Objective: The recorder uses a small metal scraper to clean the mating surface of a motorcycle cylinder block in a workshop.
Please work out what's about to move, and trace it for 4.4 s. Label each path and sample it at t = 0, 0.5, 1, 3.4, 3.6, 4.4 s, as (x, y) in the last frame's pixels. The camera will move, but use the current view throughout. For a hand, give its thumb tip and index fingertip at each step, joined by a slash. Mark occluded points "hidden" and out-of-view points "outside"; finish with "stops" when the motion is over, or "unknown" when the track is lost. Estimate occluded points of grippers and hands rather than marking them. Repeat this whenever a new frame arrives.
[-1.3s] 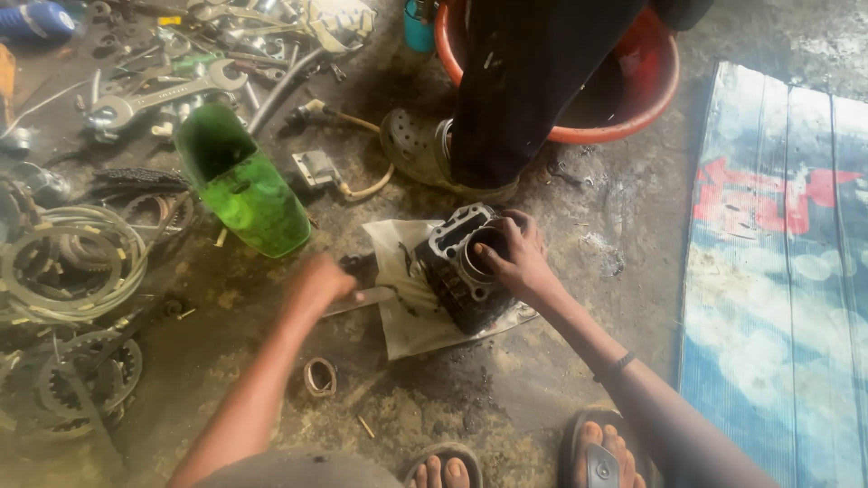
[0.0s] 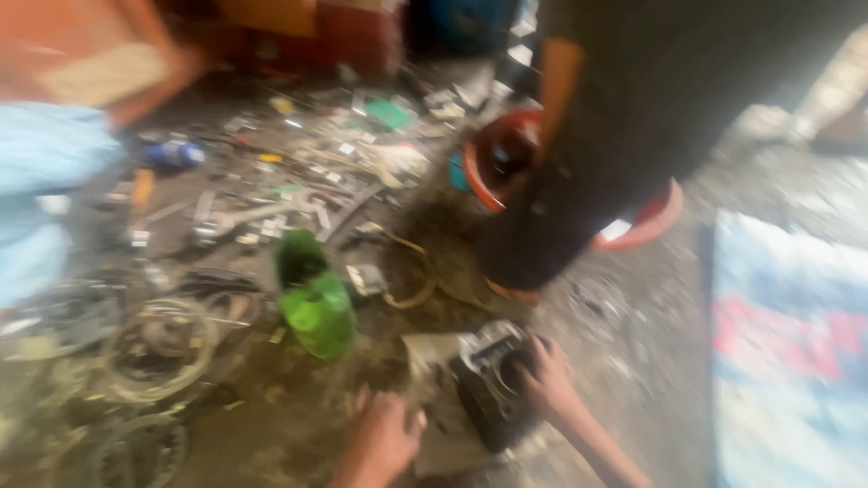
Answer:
left hand: (424, 426)/(412, 415) (589, 427)/(599, 398) (478, 435)/(488, 413) outside outside outside
right hand: (520, 367)/(526, 339) (677, 452)/(667, 426) outside outside unknown

